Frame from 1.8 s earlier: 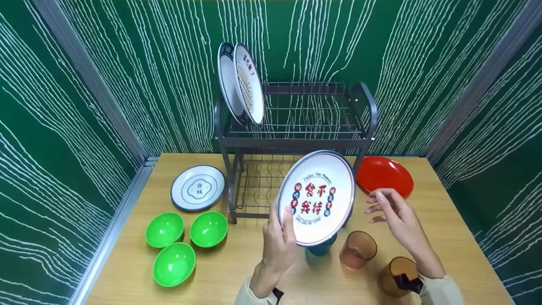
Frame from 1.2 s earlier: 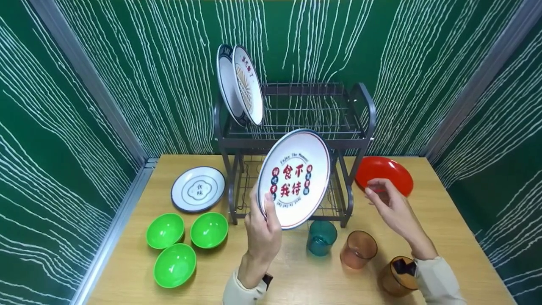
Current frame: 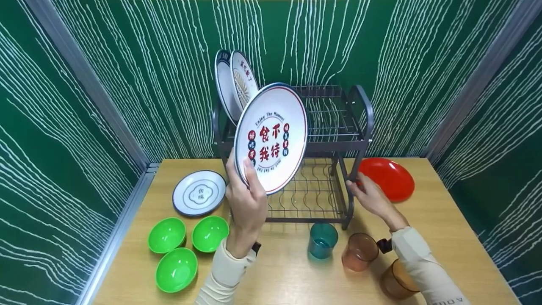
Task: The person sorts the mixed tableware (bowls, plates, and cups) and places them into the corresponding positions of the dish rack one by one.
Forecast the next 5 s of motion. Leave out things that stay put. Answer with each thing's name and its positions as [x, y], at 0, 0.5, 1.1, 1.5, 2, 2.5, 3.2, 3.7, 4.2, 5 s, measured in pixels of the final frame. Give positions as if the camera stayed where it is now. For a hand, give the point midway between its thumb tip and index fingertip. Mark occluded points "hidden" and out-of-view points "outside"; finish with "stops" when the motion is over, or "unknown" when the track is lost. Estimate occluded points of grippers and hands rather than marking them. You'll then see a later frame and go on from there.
white plate with red Chinese characters: [271, 139] [266, 119] [257, 89] [257, 76] [262, 77] [266, 84] [265, 85] [263, 89] stops
left hand: [256, 154] [253, 135] [247, 106] [250, 90] [261, 82] [270, 87] [268, 87] [266, 89] [269, 99] [273, 133]

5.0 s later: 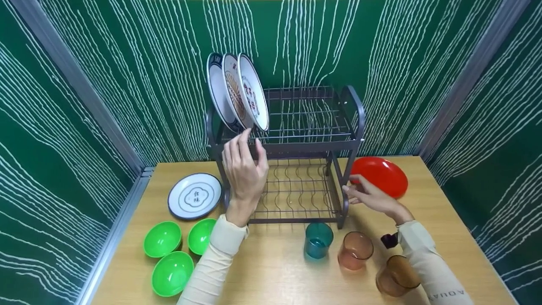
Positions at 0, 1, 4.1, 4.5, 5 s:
red plate: [379, 178] [379, 178] [391, 184] [395, 187] [393, 194]
left hand: [266, 134] [273, 179] [308, 232] [316, 227] [330, 212]
right hand: [358, 183] [397, 173] [426, 180] stops

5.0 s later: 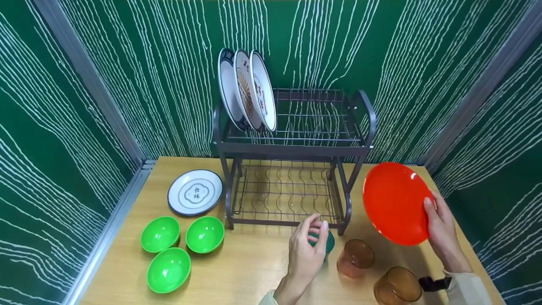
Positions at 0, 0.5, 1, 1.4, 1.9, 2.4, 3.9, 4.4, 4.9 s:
red plate: [400, 204] [385, 210] [375, 214] [360, 216] [347, 215] [339, 216] [293, 188] [283, 169] [280, 146]
left hand: [333, 218] [345, 213] [353, 211] [344, 207] [331, 210] [322, 214] [279, 198] [273, 182] [269, 161]
right hand: [434, 194] [425, 192] [416, 190] [402, 189] [390, 187] [383, 189] [356, 177] [356, 182] [354, 185]

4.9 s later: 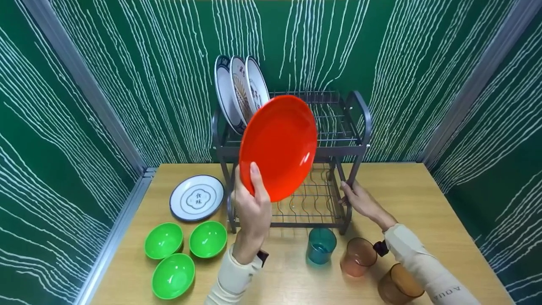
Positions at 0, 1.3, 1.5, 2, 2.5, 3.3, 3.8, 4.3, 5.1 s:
red plate: [279, 148] [279, 77] [280, 79] [277, 87] [277, 89] [272, 86] [274, 88] [273, 88] [274, 95]
left hand: [268, 163] [278, 84] [281, 84] [283, 89] [284, 91] [283, 88] [282, 94] [281, 93] [289, 100]

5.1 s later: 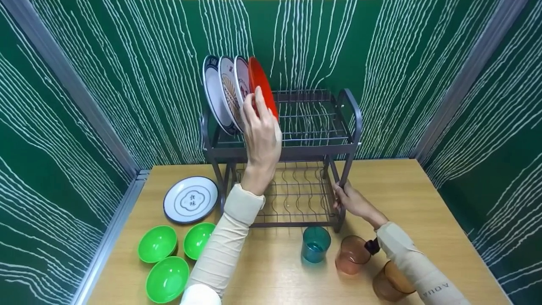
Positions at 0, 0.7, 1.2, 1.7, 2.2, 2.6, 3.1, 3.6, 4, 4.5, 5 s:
white blue-rimmed plate with flower outline: [191, 199] [191, 199] [191, 199] [191, 199] [191, 199] [191, 199] [189, 195] [188, 195] [186, 194] [180, 190] [171, 192]
left hand: [278, 99] [253, 123] [209, 143] [175, 159] [166, 177] [168, 190] [175, 203] [178, 207] [176, 202] [168, 201] [157, 206]
right hand: [346, 186] [346, 186] [345, 186] [345, 186] [345, 186] [345, 186] [345, 187] [345, 186] [346, 185] [354, 188] [362, 197]

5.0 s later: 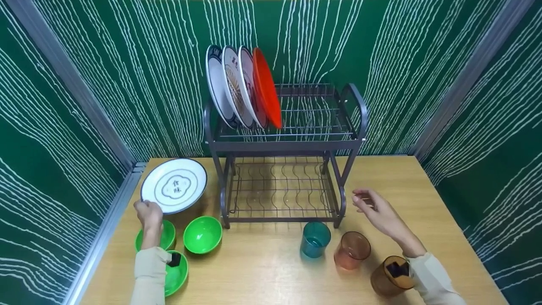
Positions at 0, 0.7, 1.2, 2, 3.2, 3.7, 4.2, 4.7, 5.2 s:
white blue-rimmed plate with flower outline: [174, 186] [174, 208] [194, 226] [251, 245] [299, 256] [303, 254] [318, 253] [330, 249] [319, 245]
left hand: [155, 199] [149, 223] [163, 236] [220, 239] [270, 240] [271, 240] [264, 249] [257, 247] [271, 238]
right hand: [364, 193] [366, 207] [361, 217] [342, 229] [337, 234] [343, 232] [361, 235] [375, 238] [364, 229]

